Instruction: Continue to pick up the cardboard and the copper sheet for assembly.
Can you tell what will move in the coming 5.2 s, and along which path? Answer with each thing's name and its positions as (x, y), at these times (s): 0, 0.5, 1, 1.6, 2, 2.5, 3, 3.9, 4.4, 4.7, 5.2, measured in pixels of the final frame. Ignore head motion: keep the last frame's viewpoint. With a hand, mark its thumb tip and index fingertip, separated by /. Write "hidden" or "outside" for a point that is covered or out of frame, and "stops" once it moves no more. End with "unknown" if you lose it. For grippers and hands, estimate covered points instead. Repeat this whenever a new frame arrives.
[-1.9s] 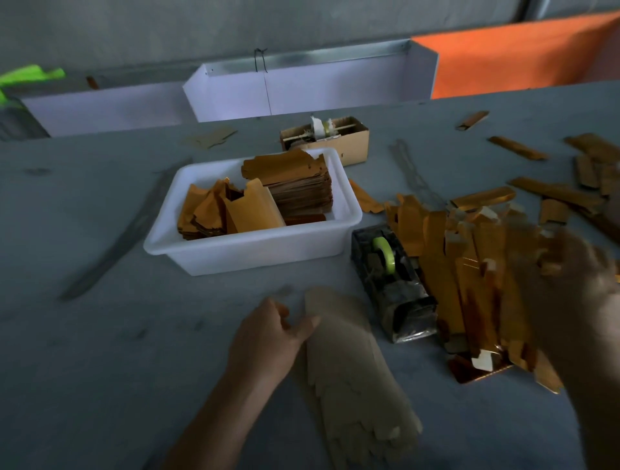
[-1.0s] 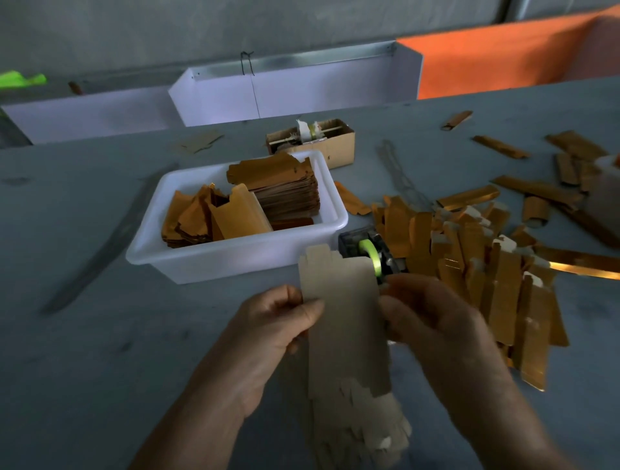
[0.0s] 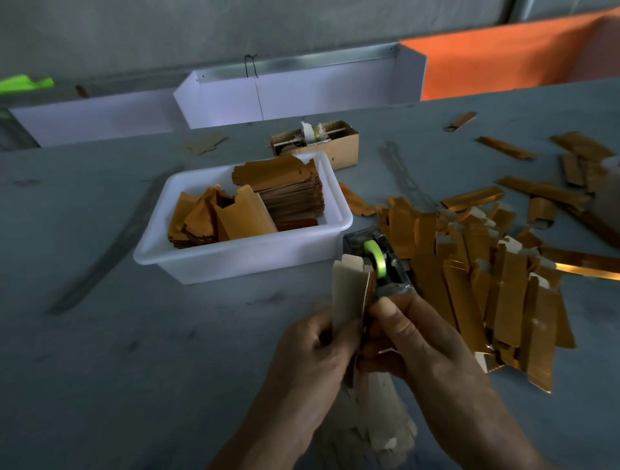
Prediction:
copper-foil cardboard box blank: (353, 325) (376, 354) (377, 351) (390, 341) (394, 371) (365, 339) (368, 340) (379, 331) (383, 330) (419, 307) (420, 309)
left hand: (368, 309)/(372, 331) (376, 343)/(387, 344) (367, 324)/(371, 298) (393, 396)/(388, 343) (396, 362)/(394, 358) (358, 335)/(368, 342) (360, 337)/(370, 337) (373, 328)/(381, 331) (378, 323)/(390, 330) (405, 303)/(410, 303) (405, 300)/(406, 298)
right hand: (385, 307)/(360, 316) (381, 317)/(366, 313) (374, 320)/(369, 308) (376, 319)/(370, 321) (402, 292)/(379, 323) (429, 297)/(428, 301) (394, 293)/(398, 302) (409, 312)/(417, 317) (416, 308)/(418, 313) (414, 319)/(419, 312) (412, 313)/(418, 314)

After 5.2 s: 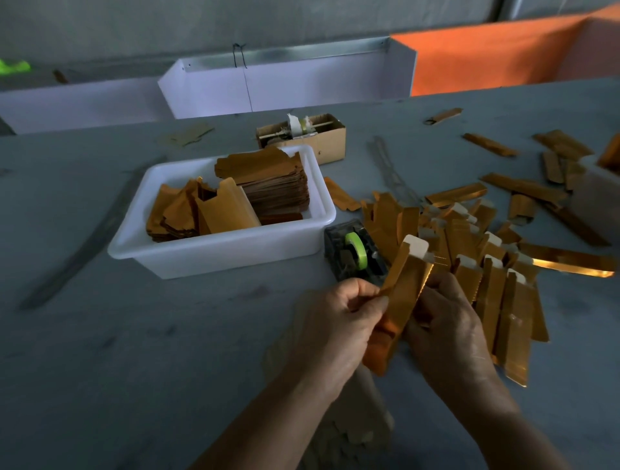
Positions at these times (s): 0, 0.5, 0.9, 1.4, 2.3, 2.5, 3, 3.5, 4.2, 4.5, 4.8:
copper-foil cardboard box blank: (399, 304) (395, 303) (388, 299) (378, 322) (378, 305) (350, 285) (368, 305) (447, 278) (467, 261) stops
copper-foil cardboard box blank: hidden hidden hidden hidden hidden hidden hidden (338, 362) (301, 319) (328, 325) (328, 334)
left hand: (384, 295)/(386, 293) (388, 294)/(390, 296) (383, 288)/(384, 291) (380, 309)/(385, 312) (371, 307)/(383, 320) (346, 283)/(350, 286) (329, 288)/(331, 288) (323, 347)/(290, 322) (273, 291)/(277, 296) (296, 301)/(304, 314) (336, 321)/(326, 302)
right hand: (392, 308)/(398, 309) (403, 297)/(404, 302) (429, 295)/(421, 292) (388, 320)/(382, 256) (372, 303)/(398, 255) (358, 298)/(391, 253) (373, 283)/(371, 273) (445, 262)/(462, 236) (392, 293)/(384, 278) (347, 309)/(356, 287) (341, 324)/(340, 315)

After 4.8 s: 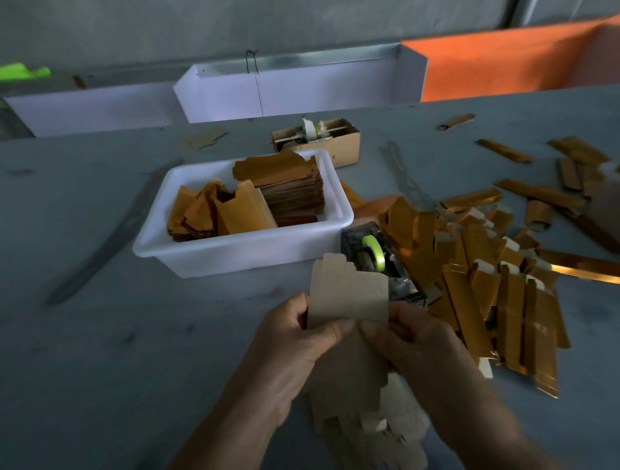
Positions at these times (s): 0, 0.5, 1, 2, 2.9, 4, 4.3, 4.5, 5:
copper-foil cardboard box blank: (349, 334) (353, 328) (355, 339) (383, 336) (379, 353) (388, 305) (389, 298) (397, 297) (402, 297)
left hand: (358, 321)/(346, 303) (366, 316)/(354, 308) (360, 325)/(373, 320) (370, 372)/(362, 342) (384, 361)/(377, 359) (380, 302)/(387, 308) (383, 296)/(388, 303) (390, 292)/(394, 301) (394, 288)/(397, 294)
right hand: (362, 324)/(361, 316) (364, 322)/(369, 323) (368, 330)/(366, 324) (376, 319)/(364, 324) (421, 285)/(397, 299) (408, 283)/(409, 298) (404, 302)/(408, 316) (404, 307)/(407, 316) (420, 306)/(416, 303)

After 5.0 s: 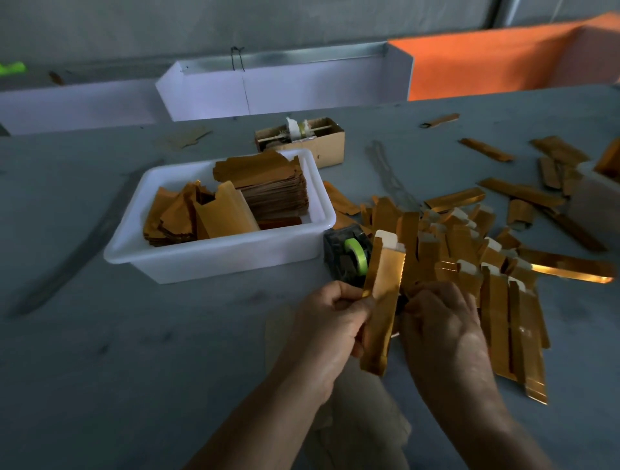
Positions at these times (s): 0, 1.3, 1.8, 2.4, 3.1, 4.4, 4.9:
copper-foil cardboard box blank: (383, 302) (379, 334) (379, 307) (426, 295) (481, 292) stops
copper-foil cardboard box blank: hidden hidden hidden hidden (312, 370) (311, 353) (319, 354)
left hand: (376, 293)/(379, 298) (374, 311)/(386, 327) (367, 304)/(378, 315) (294, 303)/(296, 291) (301, 334)/(286, 308) (316, 329)/(311, 311) (328, 335)/(320, 316)
right hand: (402, 310)/(398, 307) (378, 319)/(391, 300) (380, 329)/(401, 317) (430, 277)/(422, 273) (359, 331)/(349, 321) (328, 349)/(322, 342) (336, 351)/(333, 340)

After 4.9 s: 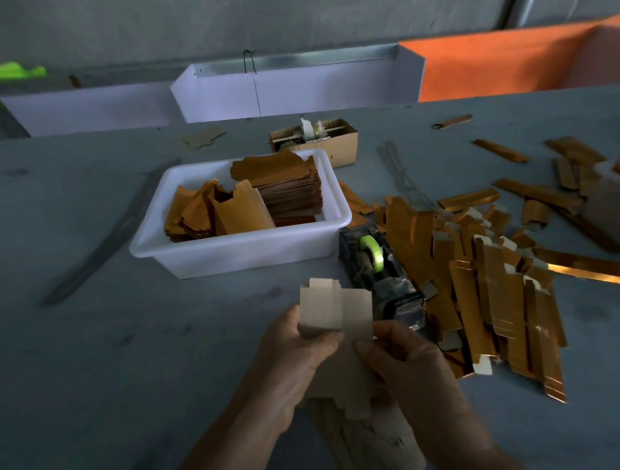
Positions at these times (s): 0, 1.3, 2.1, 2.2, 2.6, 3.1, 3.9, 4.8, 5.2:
copper-foil cardboard box blank: (337, 347) (368, 373) (377, 355) (370, 359) (371, 394) (371, 322) (387, 305) (398, 298) (399, 302)
left hand: (345, 328)/(337, 311) (366, 344)/(368, 334) (360, 377)/(364, 370) (346, 355)/(359, 344) (366, 374)/(367, 385) (358, 308)/(361, 326) (376, 294)/(384, 305) (389, 284)/(392, 295) (393, 287)/(394, 295)
right hand: (354, 345)/(351, 333) (364, 336)/(357, 320) (359, 330)/(357, 327) (363, 323)/(359, 325) (389, 307)/(361, 340) (413, 274)/(413, 278) (403, 276)/(402, 287) (411, 308)/(407, 310) (431, 300)/(430, 300)

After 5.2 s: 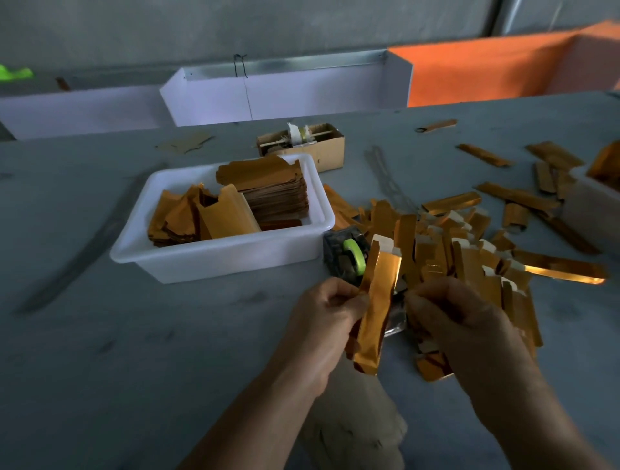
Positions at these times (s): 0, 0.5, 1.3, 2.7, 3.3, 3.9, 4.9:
copper-foil cardboard box blank: (376, 305) (375, 332) (381, 301) (464, 280) (479, 287) stops
copper-foil cardboard box blank: hidden hidden hidden hidden (307, 342) (288, 317) (331, 317)
stack of flat cardboard blanks: (354, 407) (354, 407) (354, 407) (312, 362) (309, 386) stops
left hand: (371, 290)/(372, 298) (377, 315)/(379, 320) (362, 304)/(374, 320) (365, 450)/(369, 403) (311, 337)/(262, 293) (284, 307)/(286, 304) (337, 305)/(332, 295)
right hand: (408, 303)/(406, 303) (376, 317)/(371, 288) (364, 291)/(393, 274) (425, 272)/(435, 242) (399, 284)/(399, 262) (394, 283)/(390, 264) (350, 308)/(352, 303)

